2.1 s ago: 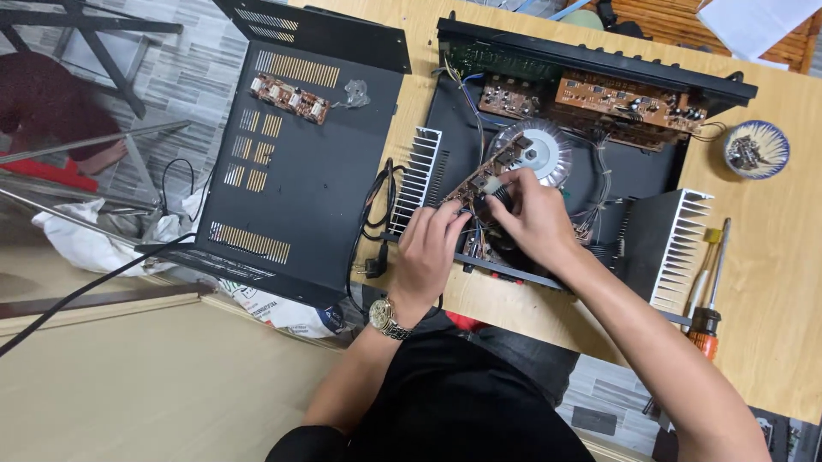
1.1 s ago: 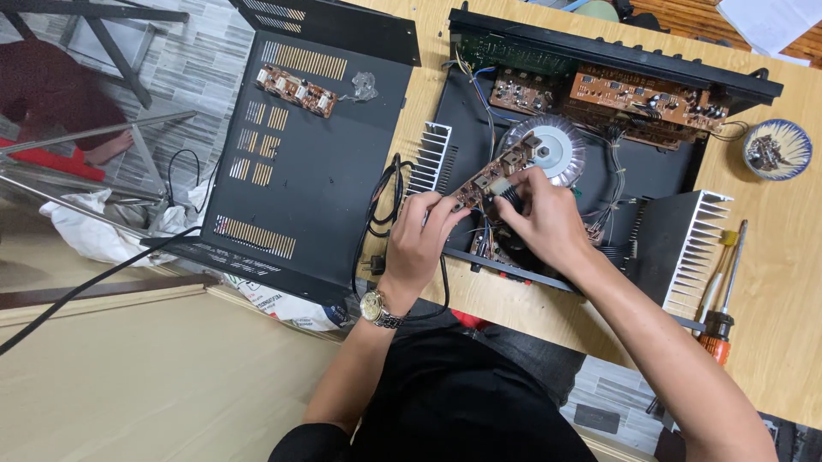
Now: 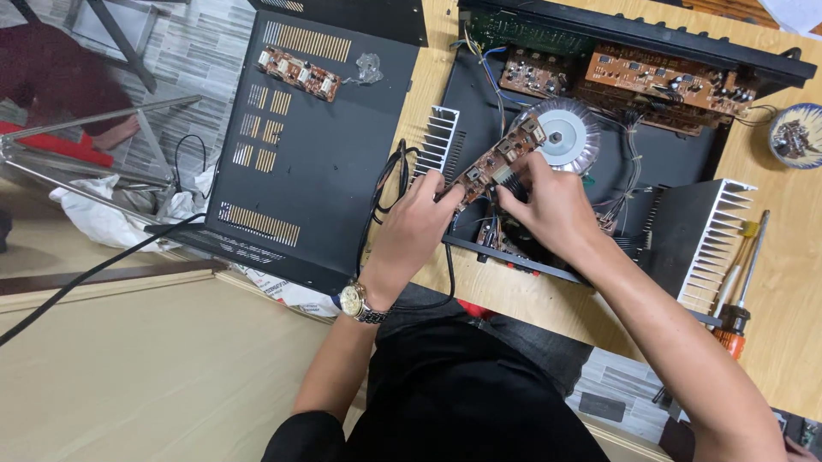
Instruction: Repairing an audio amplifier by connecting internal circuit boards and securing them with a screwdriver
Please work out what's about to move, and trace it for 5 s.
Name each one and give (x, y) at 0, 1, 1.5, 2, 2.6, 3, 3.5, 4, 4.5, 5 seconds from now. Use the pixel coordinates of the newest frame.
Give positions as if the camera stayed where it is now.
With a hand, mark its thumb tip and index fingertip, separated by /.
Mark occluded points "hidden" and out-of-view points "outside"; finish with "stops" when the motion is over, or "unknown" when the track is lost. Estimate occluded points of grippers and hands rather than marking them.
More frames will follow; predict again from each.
long brown circuit board with ribbon cable: (496, 163) (476, 161) (460, 174) (458, 171) (458, 171) (461, 171) (467, 168) (465, 166) stops
left hand: (450, 202)/(455, 199) (438, 199)/(434, 210) (415, 222)/(415, 214) (420, 220)/(420, 213) (420, 220)/(424, 205) (420, 216)/(423, 200) (422, 216)/(432, 198) (422, 216)/(433, 199) (419, 215)/(430, 199) (422, 203)/(429, 191)
right hand: (503, 192)/(519, 173) (488, 188)/(496, 168) (475, 195)/(477, 173) (444, 216)/(443, 204) (444, 211)/(440, 202) (452, 208)/(452, 205) (436, 215)/(438, 204) (436, 220)/(436, 208) (432, 218)/(435, 208) (435, 208)/(436, 200)

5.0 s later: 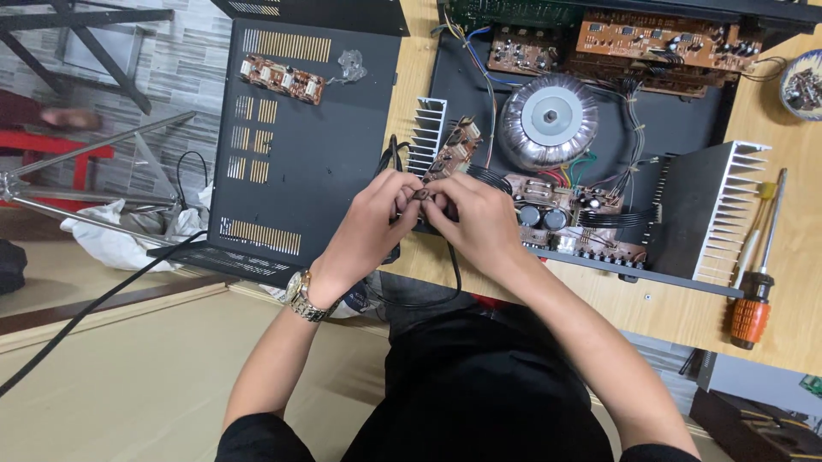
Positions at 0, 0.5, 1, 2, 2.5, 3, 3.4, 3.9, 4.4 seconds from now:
long brown circuit board with ribbon cable: (448, 159) (465, 144) (469, 140) (477, 132) (475, 130) (471, 129) (472, 131) (469, 137) (452, 145)
left hand: (414, 200)/(420, 187) (456, 159)/(457, 152) (477, 108)/(458, 124) (480, 106)/(469, 109) (478, 107)/(469, 113) (477, 134)/(476, 120) (485, 154)/(478, 119) (471, 158)/(463, 118) (457, 167)/(445, 123)
right hand: (429, 204)/(429, 196) (464, 169)/(462, 160) (481, 131)/(487, 128) (479, 119)/(481, 103) (477, 116)/(473, 111) (476, 121)/(471, 112) (477, 123)/(473, 110) (505, 94)/(502, 90) (492, 134)/(495, 116)

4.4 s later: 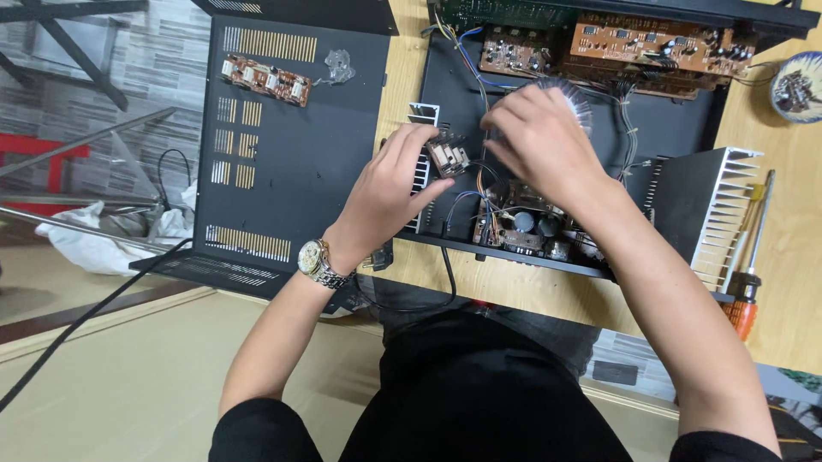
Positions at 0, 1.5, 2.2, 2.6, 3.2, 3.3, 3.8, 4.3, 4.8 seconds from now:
long brown circuit board with ribbon cable: (447, 157) (437, 191) (438, 188) (447, 185) (453, 163) (454, 161) (450, 159) (488, 137) (473, 142)
left hand: (452, 179)/(439, 134) (448, 211)/(436, 177) (447, 211)/(442, 175) (445, 218)/(451, 177) (432, 210)/(438, 199) (434, 213)/(435, 203) (402, 195)/(431, 200) (448, 175)/(447, 190) (433, 171)/(458, 157)
right hand: (486, 143)/(489, 124) (460, 128)/(463, 131) (451, 137)/(460, 127) (460, 135)/(464, 126) (475, 115)/(475, 113) (475, 111)/(476, 106) (463, 118)/(465, 118) (514, 108)/(518, 104) (494, 123)/(496, 121)

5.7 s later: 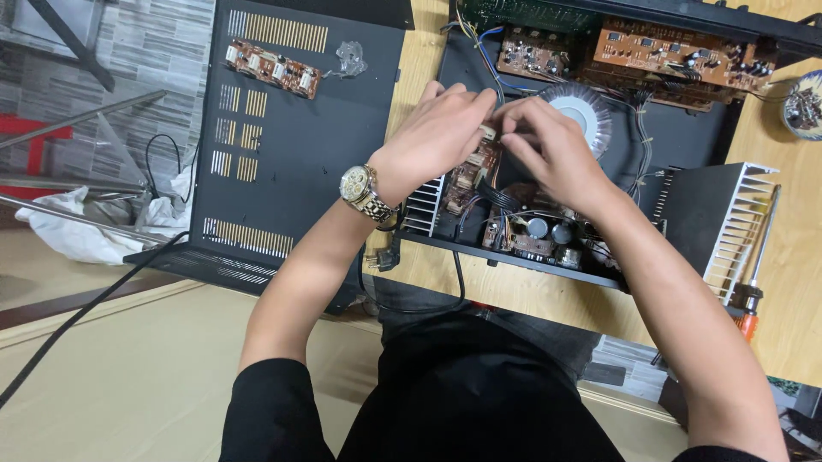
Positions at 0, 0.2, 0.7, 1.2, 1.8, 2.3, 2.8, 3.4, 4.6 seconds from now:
left hand: (480, 128)/(483, 121) (498, 136)/(485, 127) (494, 132)/(481, 133) (493, 125)/(480, 134) (482, 126)/(474, 128) (489, 135)/(482, 144) (487, 130)/(482, 134) (495, 126)/(490, 133) (501, 123)/(493, 131)
right hand: (503, 136)/(509, 134) (533, 111)/(535, 111) (473, 187)/(478, 182) (459, 198)/(464, 188) (453, 208)/(460, 205) (457, 199)/(464, 192) (459, 199)/(464, 193) (461, 195)/(464, 193) (450, 219)/(457, 217)

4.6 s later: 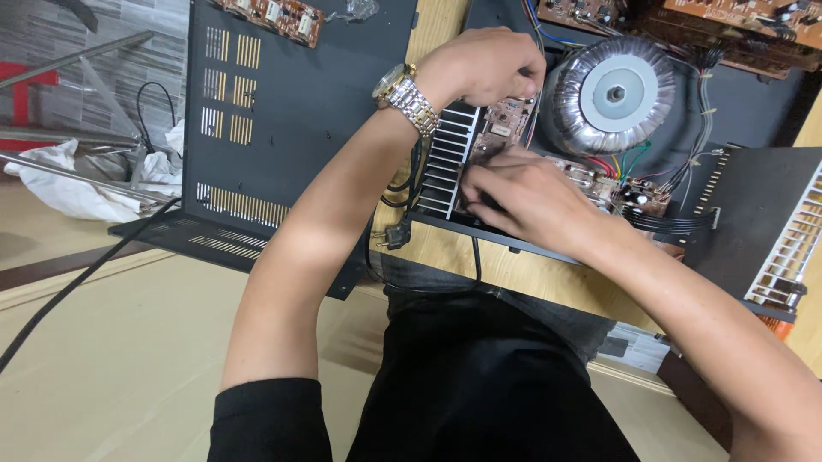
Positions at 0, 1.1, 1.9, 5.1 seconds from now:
left hand: (533, 87)/(522, 96) (531, 91)/(522, 99) (520, 94)/(514, 101) (557, 73)/(542, 60)

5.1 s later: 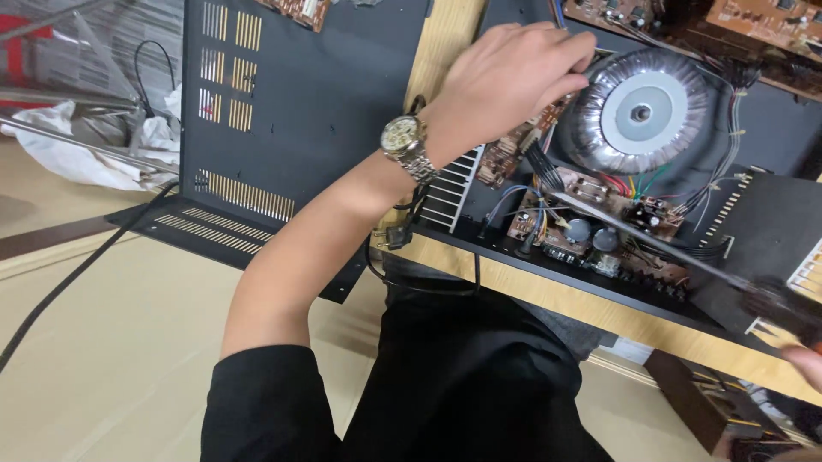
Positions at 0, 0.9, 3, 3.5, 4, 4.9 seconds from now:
long brown circuit board with ribbon cable: (514, 141) hidden (534, 143) (534, 143) (534, 143) (518, 125)
orange-handled screwdriver: hidden (639, 300) outside (806, 269) (722, 293) (694, 255)
left hand: (583, 84)/(568, 69) (546, 78)/(580, 58) (591, 280)/(600, 269) (575, 337)/(587, 321) (551, 331)/(555, 324) (564, 76)/(554, 82)

